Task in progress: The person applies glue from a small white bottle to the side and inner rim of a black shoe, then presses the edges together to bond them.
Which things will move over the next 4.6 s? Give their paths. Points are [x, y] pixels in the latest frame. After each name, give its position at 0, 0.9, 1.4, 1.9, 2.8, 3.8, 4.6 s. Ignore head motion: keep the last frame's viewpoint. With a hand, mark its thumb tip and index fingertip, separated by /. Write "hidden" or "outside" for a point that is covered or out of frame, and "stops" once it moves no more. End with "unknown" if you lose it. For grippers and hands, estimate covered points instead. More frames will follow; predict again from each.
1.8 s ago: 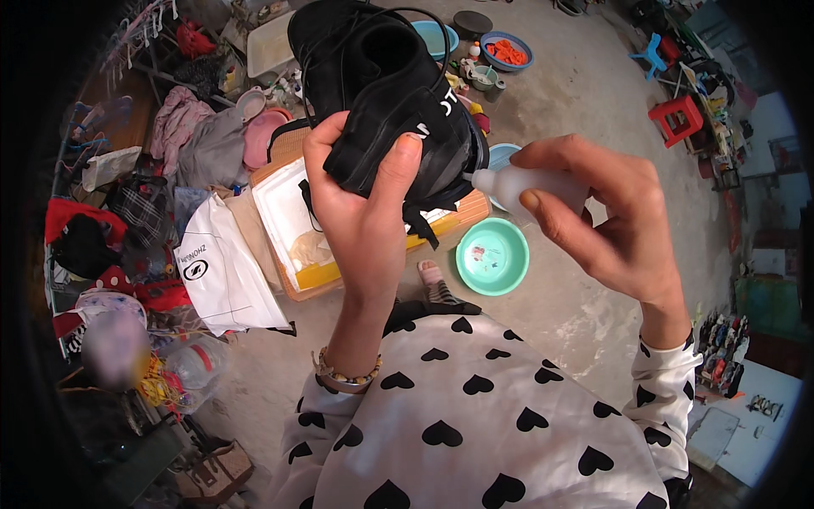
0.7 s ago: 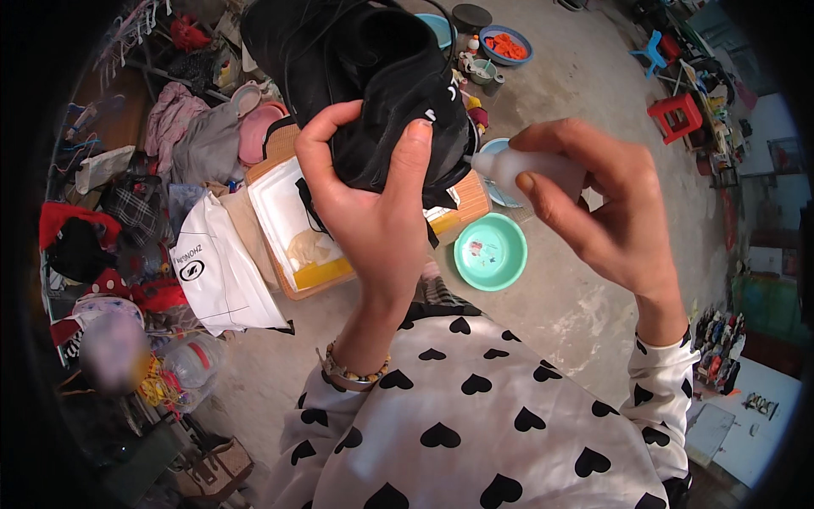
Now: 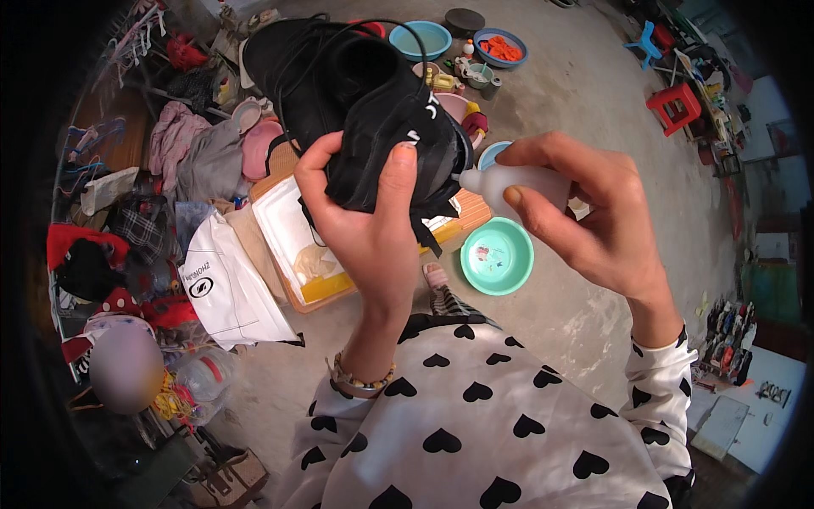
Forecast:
black shoe with white lettering: [362, 108] [353, 107] [349, 111] [331, 113] [334, 121] [446, 127] [466, 141]
small white glue bottle: [519, 188] [530, 159] [514, 148] [508, 170] [432, 198] hidden hidden
left hand: [396, 146]/[346, 135] [368, 179]/[319, 147] [350, 186]/[317, 150] [347, 180]/[300, 149] [327, 169]/[300, 143] [462, 205]/[455, 170] [483, 227]/[479, 193]
right hand: [527, 198]/[512, 167] [530, 165]/[521, 135] [522, 155]/[513, 120] [520, 180]/[508, 142] [428, 199]/[440, 199] [506, 149]/[472, 132] [517, 152]/[489, 143]

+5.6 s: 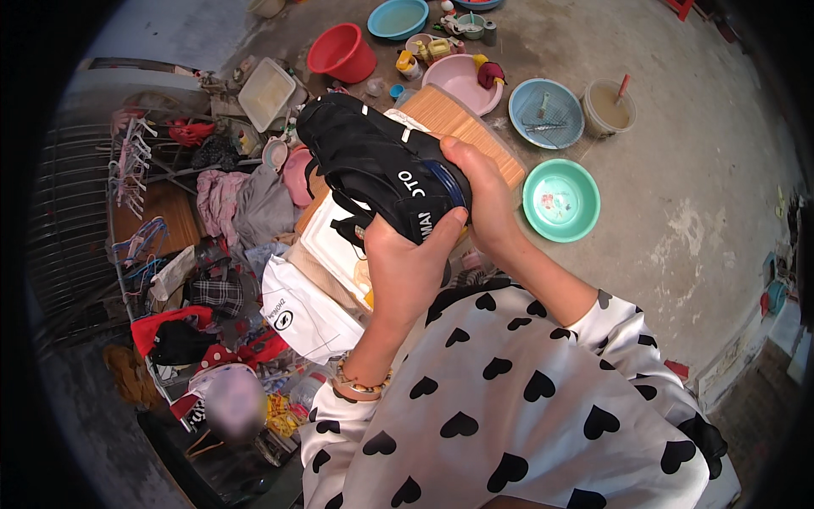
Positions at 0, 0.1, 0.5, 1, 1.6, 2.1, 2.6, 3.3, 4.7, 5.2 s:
black shoe with white lettering: [382, 163] [381, 164] [379, 166] [389, 164] [388, 165] [386, 173] [387, 178] [389, 177] [404, 200] [411, 203]
left hand: [460, 212]/[445, 199] [462, 215]/[445, 202] [461, 217]/[444, 203] [458, 217]/[432, 191] [460, 215]/[434, 189] [461, 218]/[439, 194] [462, 215]/[440, 196] [461, 217]/[443, 201] [460, 221]/[458, 197] [467, 229]/[474, 209]
right hand: [450, 146]/[430, 160] [452, 146]/[434, 165] [452, 150]/[433, 169] [453, 150]/[426, 159] [453, 151]/[439, 168] [456, 157]/[454, 183] [452, 157]/[454, 184] [454, 160]/[453, 185] [462, 159]/[450, 175] [470, 169]/[453, 183]

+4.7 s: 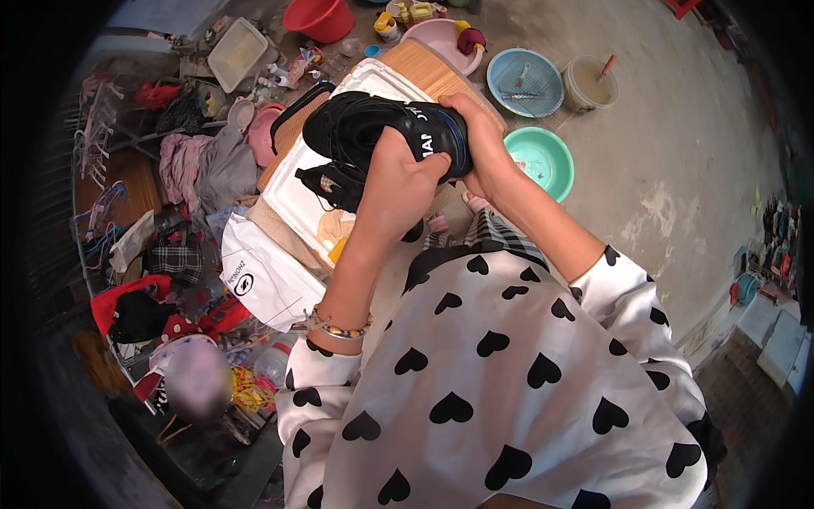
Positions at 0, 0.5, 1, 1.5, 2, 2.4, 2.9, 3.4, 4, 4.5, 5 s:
black shoe with white lettering: [382, 134] [389, 136] [387, 137] [364, 140] [378, 137] [365, 149] [360, 158] [347, 156] [365, 184] [387, 196] [386, 193]
left hand: [445, 157]/[442, 131] [453, 164]/[462, 143] [457, 183]/[460, 158] [478, 207]/[464, 178] [500, 216]/[479, 181] [487, 222]/[464, 189] [480, 226]/[459, 187] [473, 234]/[452, 209] [405, 219]/[407, 188] [400, 214]/[415, 183] [409, 213]/[421, 184]
right hand: [448, 95]/[432, 113] [456, 106]/[435, 121] [481, 116]/[453, 128] [490, 102]/[467, 124] [501, 119]/[494, 147] [483, 126]/[477, 146] [473, 129]/[470, 149] [468, 134]/[465, 154] [443, 196]/[429, 164] [454, 237]/[447, 170] [451, 229]/[446, 168]

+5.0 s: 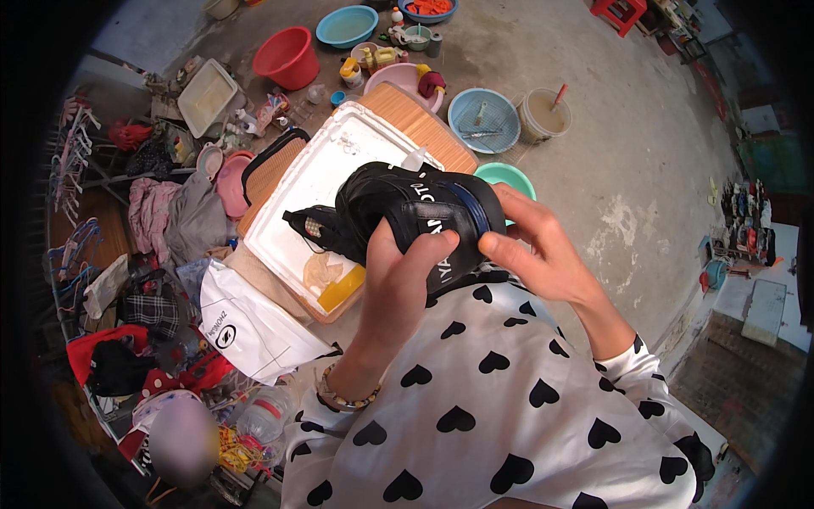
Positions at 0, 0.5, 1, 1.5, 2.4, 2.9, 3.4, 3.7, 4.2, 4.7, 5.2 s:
black shoe with white lettering: [417, 216] [404, 205] [424, 226] [403, 217] [400, 212] [408, 212] [419, 207] [412, 201] [389, 200] [387, 189] [388, 189]
left hand: [447, 231]/[451, 206] [456, 240]/[456, 213] [447, 229]/[452, 216] [471, 240]/[474, 233] [482, 240]/[478, 239] [477, 236]/[477, 233] [475, 229]/[472, 218] [473, 225]/[474, 218] [445, 231]/[444, 225] [438, 201]/[434, 200] [450, 195]/[442, 200]
right hand: [481, 244]/[465, 193] [478, 232]/[468, 185] [494, 237]/[471, 210] [487, 257]/[474, 204] [484, 269]/[474, 215] [493, 271]/[477, 219] [487, 264]/[478, 210] [484, 261]/[473, 211] [452, 255]/[448, 216] [444, 220]/[436, 199] [442, 164]/[454, 151]

